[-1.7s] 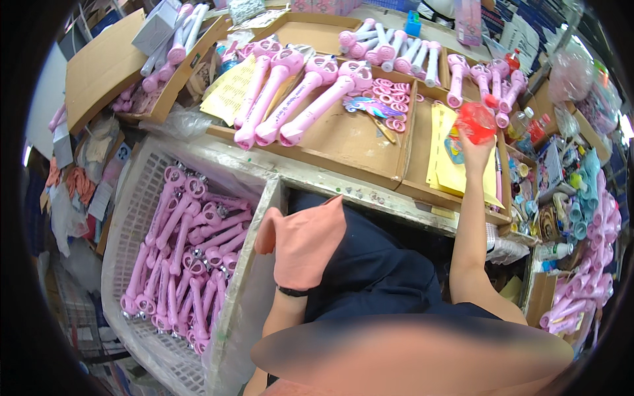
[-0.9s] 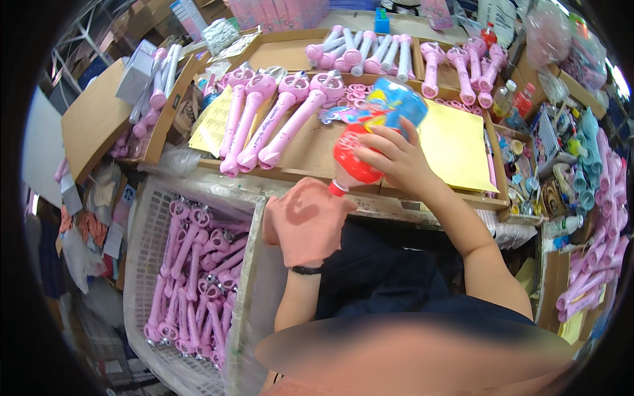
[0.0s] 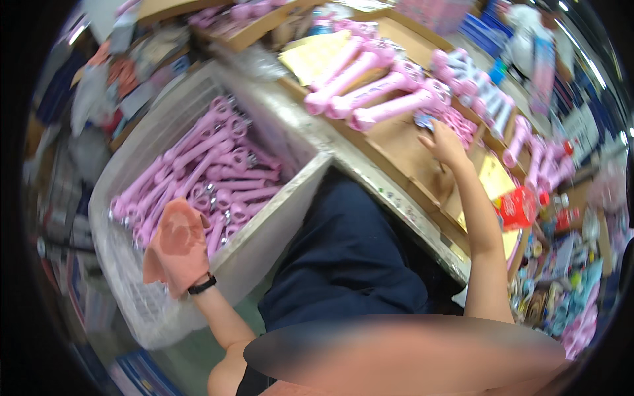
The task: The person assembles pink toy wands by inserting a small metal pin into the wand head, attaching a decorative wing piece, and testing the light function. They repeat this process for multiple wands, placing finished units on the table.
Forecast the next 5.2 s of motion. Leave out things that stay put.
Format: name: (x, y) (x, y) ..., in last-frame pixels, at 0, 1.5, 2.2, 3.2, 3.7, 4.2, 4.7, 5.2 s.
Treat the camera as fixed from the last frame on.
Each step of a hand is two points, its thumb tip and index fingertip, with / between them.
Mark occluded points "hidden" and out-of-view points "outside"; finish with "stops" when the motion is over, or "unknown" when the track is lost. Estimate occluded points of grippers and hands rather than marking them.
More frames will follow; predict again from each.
salmon wiping cloth: (178, 247) (147, 250) (225, 218) (287, 250) (316, 273) (312, 270) (307, 254) (282, 221)
pink toy wand with silver crown: hidden (243, 212) (228, 206) (277, 183) (342, 169) (355, 168) (357, 170) (333, 193)
left hand: (167, 214)/(180, 201) (140, 236)/(147, 228) (209, 194)/(216, 194) (317, 227)/(310, 234) (349, 262)/(339, 257) (345, 258)/(338, 258) (346, 244)/(336, 265) (321, 218)/(299, 198)
right hand: (423, 140)/(431, 124) (264, 198)/(268, 189) (300, 264)/(290, 253) (321, 213)/(321, 193) (383, 115)/(339, 105) (399, 119)/(347, 116) (372, 140)/(343, 138) (323, 210)/(331, 172)

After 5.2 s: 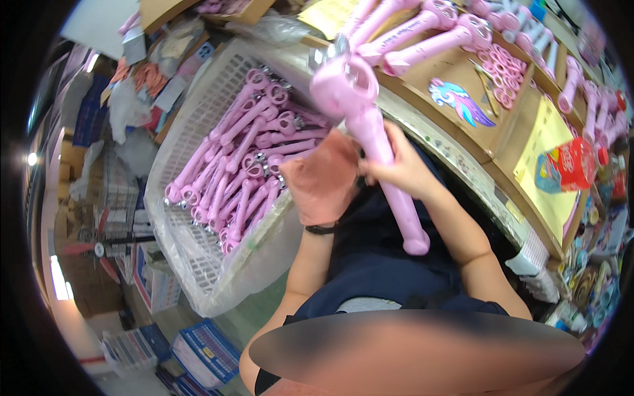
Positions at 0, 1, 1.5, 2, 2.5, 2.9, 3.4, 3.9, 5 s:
salmon wiping cloth: (322, 180) (300, 177) (304, 180) (292, 178) (299, 184) (302, 180) (314, 179) (309, 179) (351, 192)
pink toy wand with silver crown: (373, 147) (352, 176) (360, 188) (355, 188) (352, 176) (354, 182) (364, 155) (335, 162) (336, 182)
left hand: (363, 174)/(338, 155) (297, 135)/(331, 122) (291, 136)/(328, 125) (295, 132)/(317, 119) (346, 155)/(302, 138) (328, 140)/(332, 122) (308, 154)/(336, 135) (319, 143)/(346, 140) (325, 163)/(343, 140)
right hand: (362, 166)/(369, 124) (369, 207)/(370, 165) (363, 209)/(363, 195) (357, 220)/(368, 202) (358, 202)/(363, 196) (378, 214)/(358, 216) (366, 160)/(356, 172) (350, 193)/(354, 201) (365, 143)/(375, 102)

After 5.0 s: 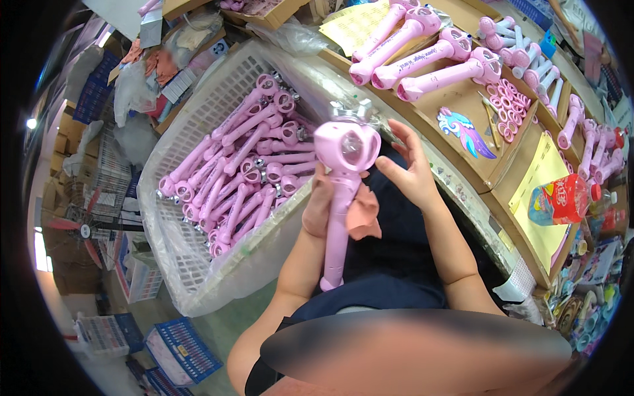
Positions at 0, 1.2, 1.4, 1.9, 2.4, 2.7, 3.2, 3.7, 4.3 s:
salmon wiping cloth: (355, 210) (291, 175) (241, 180) (196, 214) (204, 219) (206, 220) (189, 222) (213, 210) (298, 216)
pink toy wand with silver crown: (341, 198) (307, 159) (361, 68) (380, 7) (357, 23) stops
pink toy wand with silver crown: hidden hidden hidden hidden (222, 228) (270, 238) (215, 223) (226, 197) (259, 183)
left hand: (334, 178)/(352, 158) (260, 149)/(315, 135) (194, 162)/(234, 153) (212, 194)/(207, 203) (217, 199)/(215, 201) (219, 203)/(213, 201) (199, 202)/(196, 202) (203, 180)/(206, 178) (312, 189)/(310, 182)
right hand: (373, 163)/(386, 124) (343, 241)/(351, 186) (346, 112)/(372, 74) (371, 23)/(388, 16) (307, 164)/(304, 164) (290, 239)/(289, 231) (251, 214)/(262, 217) (302, 210)/(300, 212) (344, 237)/(345, 222)

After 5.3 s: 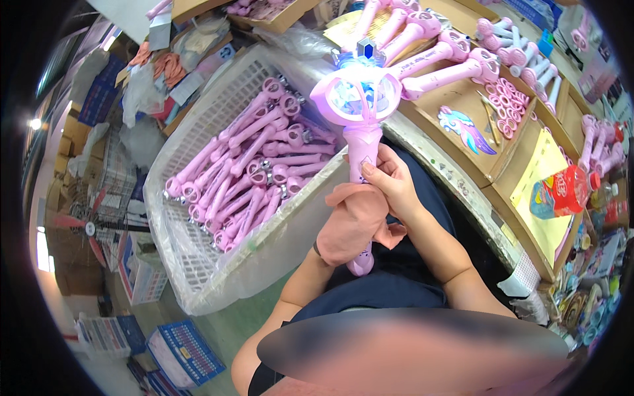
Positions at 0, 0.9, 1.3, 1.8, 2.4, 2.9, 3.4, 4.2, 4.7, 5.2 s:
salmon wiping cloth: (357, 223) (380, 257) (368, 240) (370, 249) (362, 231) (310, 201) (299, 189) (307, 204) (329, 198) (328, 227)
pink toy wand with silver crown: (362, 153) (418, 147) (417, 139) (419, 148) (415, 153) (344, 183) (349, 193) (358, 199) (362, 185) (384, 193)
left hand: (386, 219)/(385, 214) (392, 238)/(388, 231) (396, 217)/(399, 222) (386, 202)/(399, 223) (369, 190)/(393, 212) (303, 163)/(312, 149) (323, 150)/(330, 147) (345, 174)/(314, 154) (315, 157)/(377, 166) (380, 222)/(362, 164)
right hand: (364, 171)/(357, 146) (439, 109)/(395, 109) (398, 142)/(385, 127) (424, 133)/(388, 113) (445, 135)/(392, 146) (361, 220)/(365, 179) (371, 224)/(375, 192) (364, 233)/(371, 227) (385, 194)/(366, 230) (410, 199)/(392, 170)

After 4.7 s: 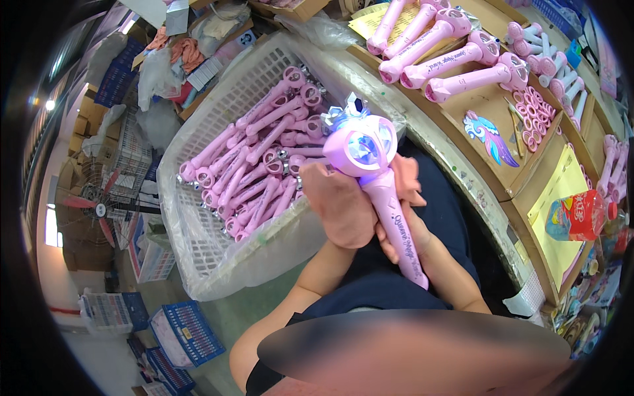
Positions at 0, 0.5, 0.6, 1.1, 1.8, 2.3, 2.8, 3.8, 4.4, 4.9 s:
salmon wiping cloth: (344, 205) (340, 231) (340, 234) (347, 242) (353, 242) (387, 243) (422, 236) (421, 236) (426, 238) (435, 237)
pink toy wand with silver crown: (380, 193) (399, 203) (402, 208) (408, 216) (406, 224) (465, 188) (476, 187) (479, 195) (483, 206) (481, 210)
small blade with tape-wrapped handle: (516, 134) (516, 134) (516, 134) (516, 134) (516, 134) hidden hidden (501, 238) (503, 238) (473, 235)
left hand: (333, 161)/(397, 173) (395, 230)/(381, 167) (395, 233)/(387, 173) (411, 238)/(409, 192) (388, 223)/(394, 198) (410, 236)/(421, 241) (451, 214)/(455, 228) (463, 226)/(460, 244) (469, 239)/(467, 242) (474, 237)/(476, 241)
right hand: (402, 199)/(380, 234) (428, 212)/(413, 179) (427, 219)/(410, 188) (460, 207)/(426, 191) (471, 187)/(446, 182) (528, 160)/(502, 135) (478, 194)/(472, 173) (485, 242)/(505, 226) (505, 233)/(505, 224) (480, 236)/(489, 233)

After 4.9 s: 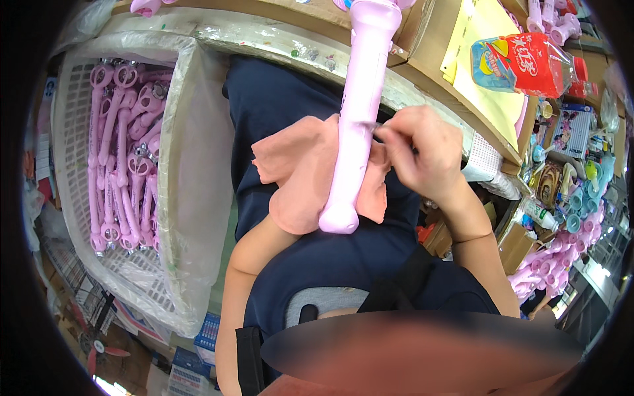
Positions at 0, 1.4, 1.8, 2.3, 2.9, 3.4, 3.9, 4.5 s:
small blade with tape-wrapped handle: (371, 125) (370, 137) (371, 139) (368, 135) (374, 139) (367, 143) (373, 129) (377, 143)
left hand: (369, 147)/(375, 145) (355, 131)/(378, 156) (364, 137)/(380, 157) (348, 127)/(381, 163) (352, 136)/(376, 126) (351, 131)/(378, 169) (356, 135)/(378, 130) (350, 134)/(380, 136)

